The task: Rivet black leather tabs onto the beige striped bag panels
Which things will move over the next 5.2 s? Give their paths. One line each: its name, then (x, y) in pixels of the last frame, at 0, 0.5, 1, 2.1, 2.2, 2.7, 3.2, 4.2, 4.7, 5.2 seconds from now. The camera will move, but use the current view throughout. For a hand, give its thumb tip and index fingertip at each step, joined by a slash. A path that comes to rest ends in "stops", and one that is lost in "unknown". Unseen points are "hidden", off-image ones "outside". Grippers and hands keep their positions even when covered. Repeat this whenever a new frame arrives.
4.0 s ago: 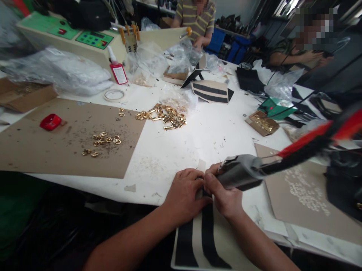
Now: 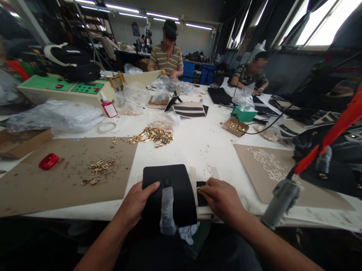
beige striped bag panel with wrapped handle: (169, 197) (165, 217) outside (217, 225) (216, 223) (212, 216) (211, 217) hidden hidden (209, 206)
small gold buckle: (199, 189) (206, 207) hidden hidden hidden hidden hidden hidden hidden hidden
left hand: (162, 182)/(163, 179) (152, 213)/(159, 198) unknown
right hand: (203, 192)/(201, 194) (208, 219)/(201, 200) outside/(205, 263) (210, 188)/(209, 189) (209, 186)/(208, 187) (207, 183)/(207, 184) (207, 185)/(207, 183) (305, 182)/(298, 179) (296, 187)/(293, 188) unknown

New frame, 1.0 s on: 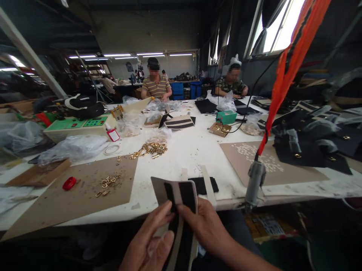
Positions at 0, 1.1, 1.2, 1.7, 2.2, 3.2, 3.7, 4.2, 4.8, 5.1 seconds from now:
beige striped bag panel with wrapped handle: (178, 218) (198, 204) (197, 202) (195, 198) (195, 200) hidden hidden (194, 193) (192, 198) (193, 197)
right hand: (178, 208)/(175, 211) (193, 179)/(194, 180) (193, 178)/(193, 179) (192, 176)/(193, 178) (193, 178)/(193, 178) (270, 161)/(267, 160) (268, 167)/(266, 170) unknown

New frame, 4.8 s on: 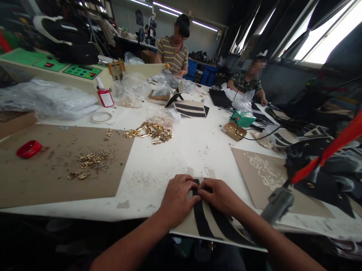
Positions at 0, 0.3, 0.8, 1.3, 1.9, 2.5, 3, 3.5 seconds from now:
gray electric screwdriver: (277, 206) (277, 206) (277, 206) (268, 203) (226, 160) (225, 165) (232, 161) (239, 157)
beige striped bag panel with wrapped handle: (206, 218) (207, 218) (206, 207) (208, 210) (207, 221) (207, 221) (206, 220) (208, 211)
right hand: (201, 192)/(200, 195) (201, 192)/(201, 193) (256, 202)/(253, 201) (268, 206)/(262, 198) (202, 170)/(204, 171) (200, 173)/(204, 179) unknown

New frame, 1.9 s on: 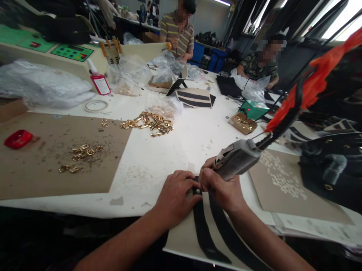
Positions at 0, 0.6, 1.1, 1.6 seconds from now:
gray electric screwdriver: (235, 160) (232, 165) (241, 161) (250, 156)
beige striped bag panel with wrapped handle: (206, 227) (206, 228) (205, 227) (208, 215)
right hand: (204, 172)/(206, 172) (201, 174)/(205, 182) unknown

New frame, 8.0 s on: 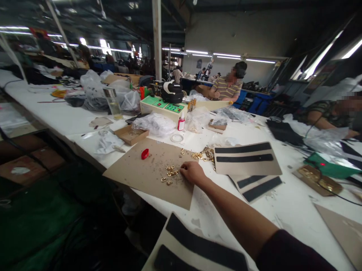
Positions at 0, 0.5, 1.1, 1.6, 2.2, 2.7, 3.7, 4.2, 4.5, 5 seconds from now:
beige striped bag panel: hidden (258, 270) outside (264, 270) outside (263, 270) outside outside outside outside
small gold buckle: hidden hidden (290, 237) (283, 236) (283, 237) (282, 242) (292, 247) (298, 250) (298, 250) hidden
right hand: (181, 170)/(180, 170) (292, 227)/(288, 226) (296, 245)/(291, 242) (290, 241)/(284, 239) (290, 245)/(286, 243) (289, 249)/(283, 246) outside outside outside (306, 251)/(301, 252)

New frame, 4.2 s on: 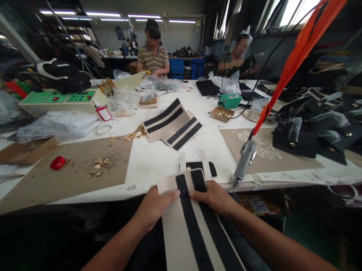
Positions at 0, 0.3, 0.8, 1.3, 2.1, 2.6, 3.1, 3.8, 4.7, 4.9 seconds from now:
beige striped bag panel: (195, 224) (195, 211) (194, 190) (191, 185) (194, 181) (194, 169) (193, 176) (191, 186) (190, 191) (191, 190)
left hand: (181, 190)/(181, 185) (186, 188)/(185, 185) (184, 163)/(185, 163) (184, 161)/(186, 161) (189, 165)/(188, 161) (188, 163)/(186, 159) unknown
right hand: (190, 195)/(189, 196) (192, 190)/(192, 192) (191, 165)/(192, 167) (191, 165)/(193, 168) (193, 162)/(194, 163) (263, 152)/(259, 153) (264, 150)/(262, 150) (264, 154)/(266, 158) (187, 165)/(188, 167) (187, 166)/(188, 168)

